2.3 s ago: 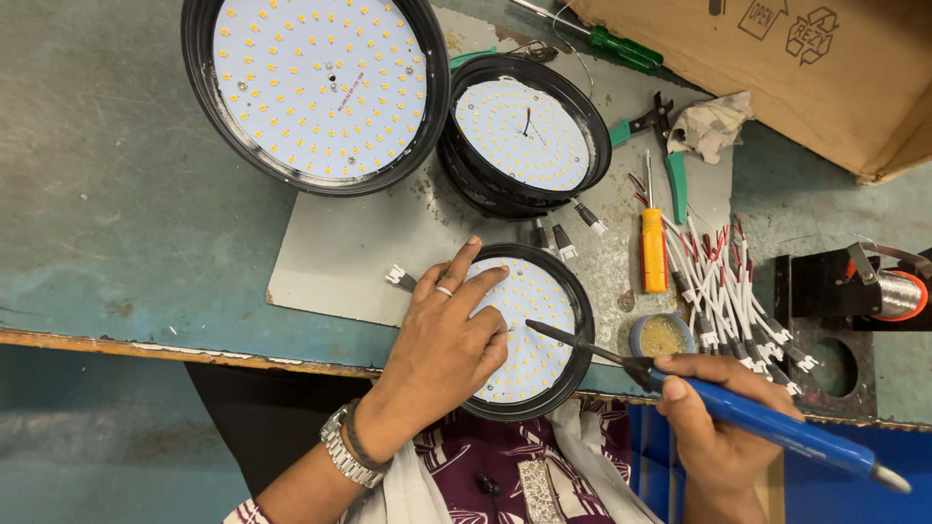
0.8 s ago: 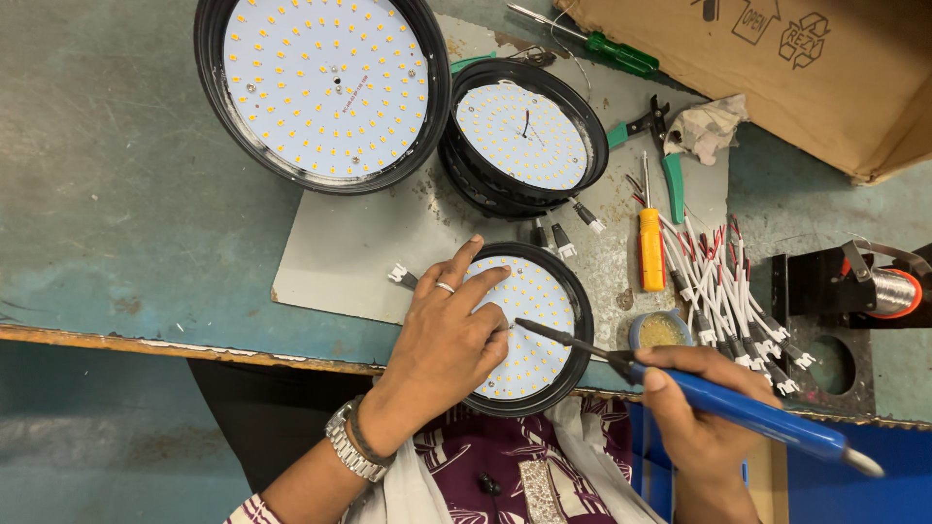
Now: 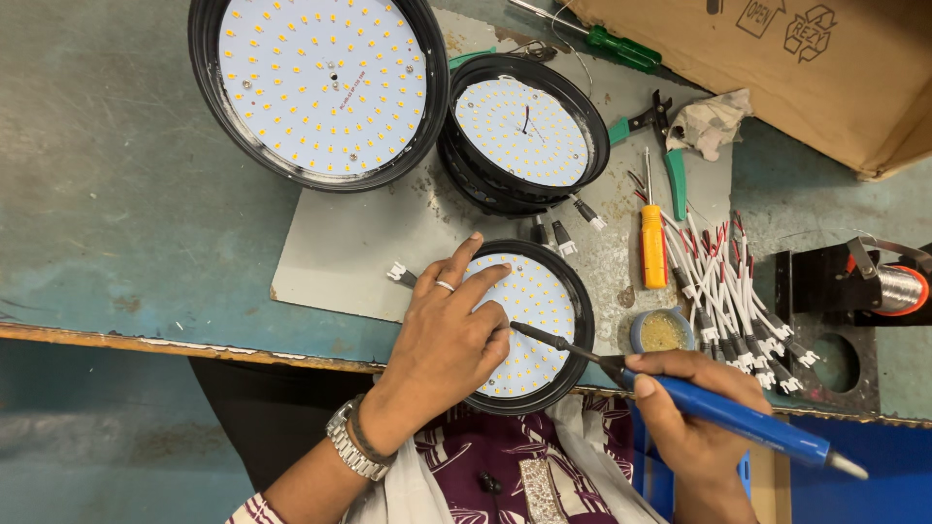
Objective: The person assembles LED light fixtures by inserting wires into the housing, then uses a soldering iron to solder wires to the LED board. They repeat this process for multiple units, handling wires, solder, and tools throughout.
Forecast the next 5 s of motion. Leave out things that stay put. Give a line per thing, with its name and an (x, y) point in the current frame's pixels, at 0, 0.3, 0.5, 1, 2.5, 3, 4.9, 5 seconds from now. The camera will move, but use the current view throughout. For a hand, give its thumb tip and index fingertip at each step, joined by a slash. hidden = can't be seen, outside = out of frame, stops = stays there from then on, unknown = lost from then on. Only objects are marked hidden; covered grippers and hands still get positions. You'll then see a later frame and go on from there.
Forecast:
blue soldering iron: (692, 399) (706, 403) (708, 401) (691, 398) (724, 380) (782, 409) hidden (761, 458)
round black LED light housing: (524, 130) (524, 130) (524, 130) (524, 130) (524, 130) (532, 129) (493, 300) (496, 299)
left hand: (502, 329)/(492, 328) (503, 329)/(492, 327) (503, 331)/(492, 327) (500, 327)/(490, 327) (518, 320)/(508, 317) (518, 205)/(524, 190) (482, 402)/(489, 369) (500, 399)/(485, 347)
right hand: (640, 374)/(645, 356) (653, 375)/(657, 357) (659, 374)/(665, 357) (643, 374)/(647, 357) (714, 372)/(716, 359) (786, 441)/(800, 407) (764, 393)/(824, 425) (704, 390)/(766, 421)

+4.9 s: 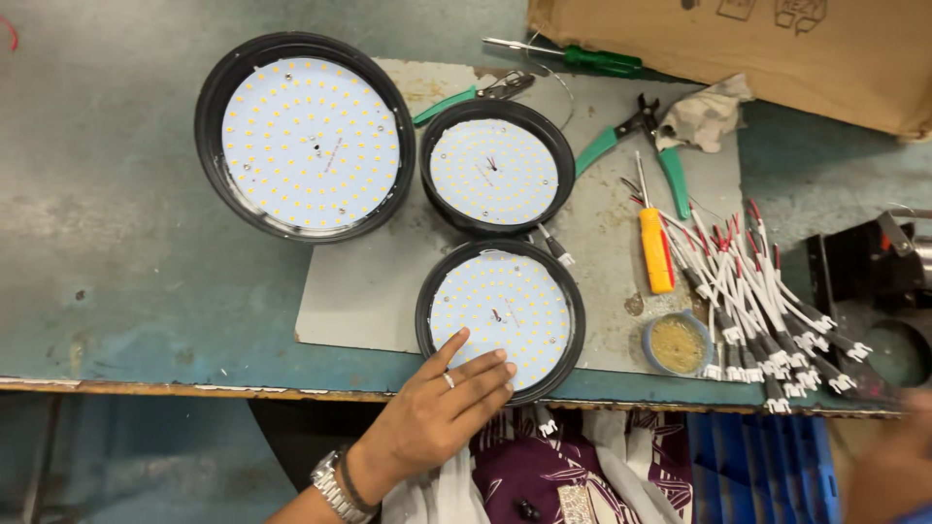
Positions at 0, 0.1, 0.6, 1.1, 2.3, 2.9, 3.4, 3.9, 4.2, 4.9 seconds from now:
blue soldering iron: hidden (827, 466) (586, 348) (584, 357) (581, 361) (585, 357) (768, 376) (778, 368) (705, 360) (612, 333)
small round blue flux tin: (676, 344) (676, 344) (676, 344) (676, 344) (676, 344) (676, 344) (676, 344) (678, 350) (610, 362) (556, 351)
round black LED light housing: (499, 320) (500, 319) (506, 326) (508, 330) (507, 330) (508, 329) (493, 335) (524, 352) (524, 348) (531, 347)
left hand: (502, 422)/(506, 389) (517, 417)/(498, 367) (502, 323)/(500, 316) (497, 338)/(491, 329) (503, 342)/(501, 337) (499, 344)/(497, 340) (495, 344)/(491, 338) (520, 361)/(512, 361) (524, 359)/(519, 357) (533, 355)/(525, 353)
right hand: (831, 391)/(905, 423) (753, 393)/(824, 422) (547, 373)/(573, 352) (549, 380)/(571, 361) (546, 382)/(567, 362) (550, 379)/(570, 359) (654, 394)/(737, 381) (657, 377)/(750, 370) (604, 398)/(678, 368) (568, 386)/(582, 354)

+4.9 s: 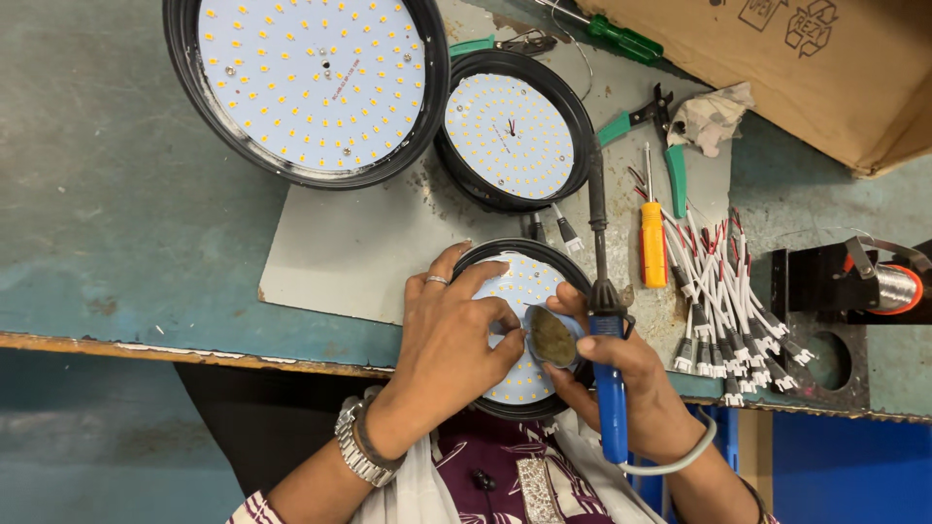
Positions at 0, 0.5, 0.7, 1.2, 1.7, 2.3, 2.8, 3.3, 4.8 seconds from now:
blue soldering iron: (606, 323) (598, 327) (596, 331) (756, 311) (760, 352) (705, 391) (705, 395) (722, 387) (563, 339)
small round blue flux tin: (552, 336) (548, 342) (547, 344) (652, 312) (621, 282) stops
round black LED light housing: (518, 329) (518, 329) (518, 329) (519, 329) (516, 331) (519, 329) (520, 329) (522, 330) (474, 322)
left hand: (518, 336)/(508, 333) (517, 337)/(508, 332) (515, 336)/(507, 332) (512, 331)/(504, 334) (499, 337)/(495, 337) (505, 334)/(498, 336) (505, 334)/(496, 338) (509, 335)/(500, 336) (472, 339)/(477, 332)
right hand: (549, 370)/(582, 343) (548, 376)/(575, 352) (547, 378)/(574, 352) (629, 341)/(716, 323) (732, 395)/(776, 349) (672, 372)/(669, 357) (657, 375)/(660, 355) (685, 365)/(681, 347) (547, 359)/(552, 342)

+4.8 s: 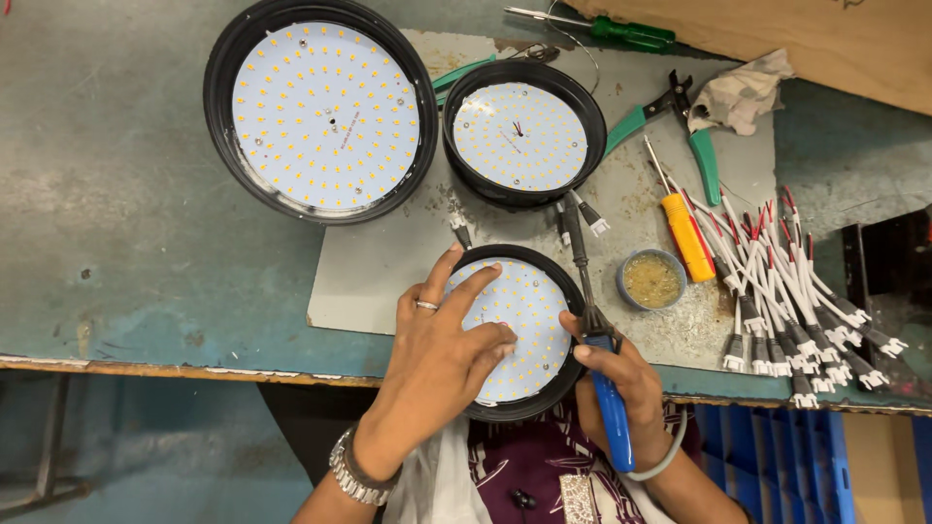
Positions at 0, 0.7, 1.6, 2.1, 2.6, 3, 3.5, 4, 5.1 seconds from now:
blue soldering iron: (599, 344) (601, 348) (734, 292) (637, 310) (622, 322) (664, 324) (797, 299) (756, 389) (713, 398)
small round blue flux tin: (651, 279) (651, 279) (662, 292) (564, 337) (554, 339) (581, 331) (687, 297) stops
left hand: (504, 349)/(509, 342) (502, 352)/(502, 339) (504, 349)/(504, 339) (518, 347)/(515, 334) (522, 342)/(514, 335) (519, 343)/(513, 335) (512, 336)/(505, 334) stops
right hand: (586, 365)/(583, 347) (592, 367)/(590, 352) (636, 321)/(718, 277) (576, 374)/(613, 337) (573, 376)/(596, 346) (592, 369)/(642, 337) (685, 333)/(765, 313) (780, 407)/(805, 372) (693, 387)/(686, 366)

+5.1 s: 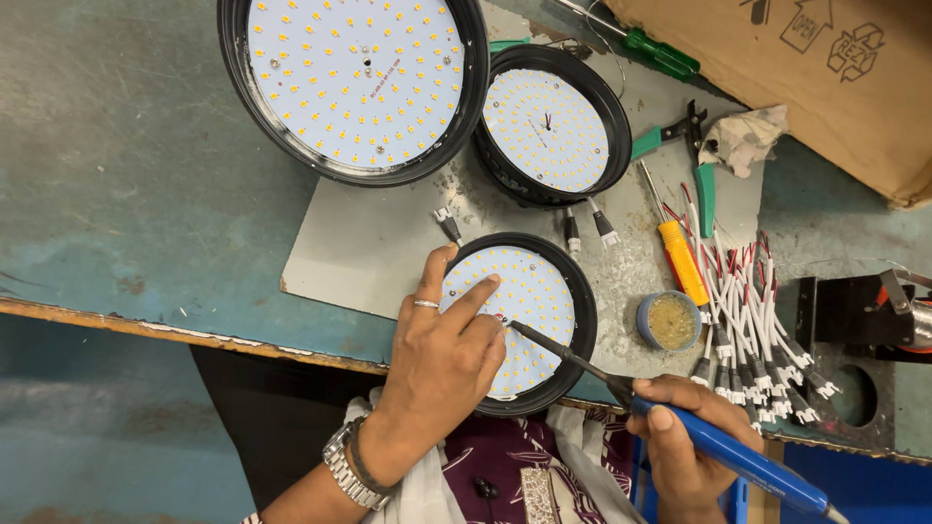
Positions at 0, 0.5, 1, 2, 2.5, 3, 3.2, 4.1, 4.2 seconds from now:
blue soldering iron: (673, 418) (688, 419) (675, 416) (872, 498) (884, 506) (897, 513) (901, 517) (603, 361) (600, 362)
round black LED light housing: (513, 325) (513, 325) (513, 325) (501, 331) outside outside stops
round black LED light housing: (549, 124) (549, 124) (549, 124) (549, 124) (549, 124) (549, 124) (546, 124) (526, 337) (527, 338)
left hand: (498, 335)/(490, 325) (497, 333)/(491, 326) (497, 334)/(491, 329) (443, 274)/(443, 239) (904, 451)/(931, 429) (617, 255)/(631, 207) (551, 191)/(553, 163) (517, 438)/(514, 403) (500, 368)/(503, 335)
right hand: (658, 405)/(652, 384) (674, 407)/(667, 387) (660, 406)/(656, 382) (906, 520)/(895, 490) outside outside outside (563, 379)/(595, 355) (569, 382)/(590, 355)

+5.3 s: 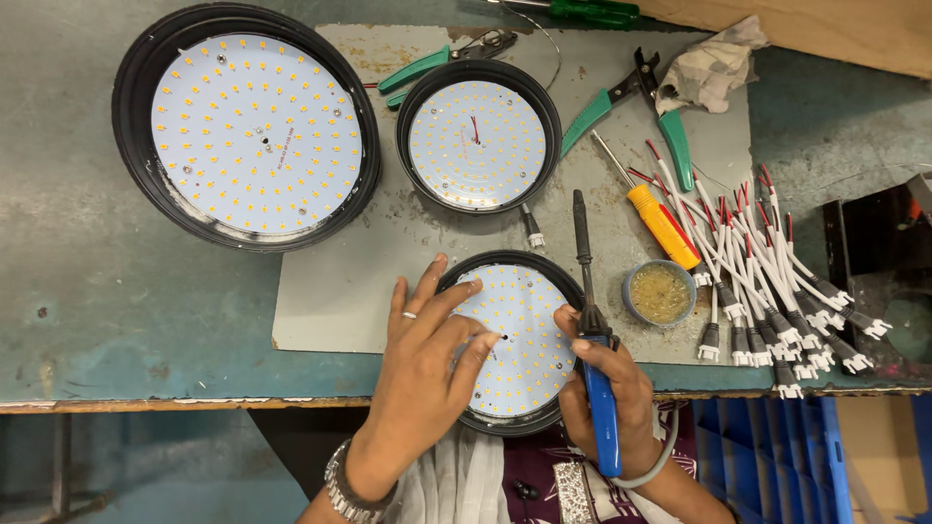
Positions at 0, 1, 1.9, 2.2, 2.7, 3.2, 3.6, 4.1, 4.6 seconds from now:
blue soldering iron: (596, 346) (596, 339) (740, 302) (719, 283) (664, 309) (620, 293) (606, 294) (600, 289) (619, 284)
small round blue flux tin: (658, 293) (658, 293) (658, 293) (644, 296) (584, 339) (543, 340) (535, 336) (530, 332) (537, 328)
left hand: (488, 339)/(482, 335) (521, 345)/(516, 342) (494, 343)/(502, 337) (503, 339)/(503, 335) (510, 337)/(508, 332) (518, 340)/(518, 335) (518, 339)/(521, 335) (521, 338)/(521, 331) (514, 344)/(527, 335)
right hand: (575, 371)/(584, 341) (576, 367)/(582, 333) (644, 335)/(723, 297) (625, 322)/(704, 279) (583, 367)/(639, 318) (563, 373)/(595, 310) (557, 371)/(579, 312) (552, 366)/(574, 306) (556, 365)/(596, 304)

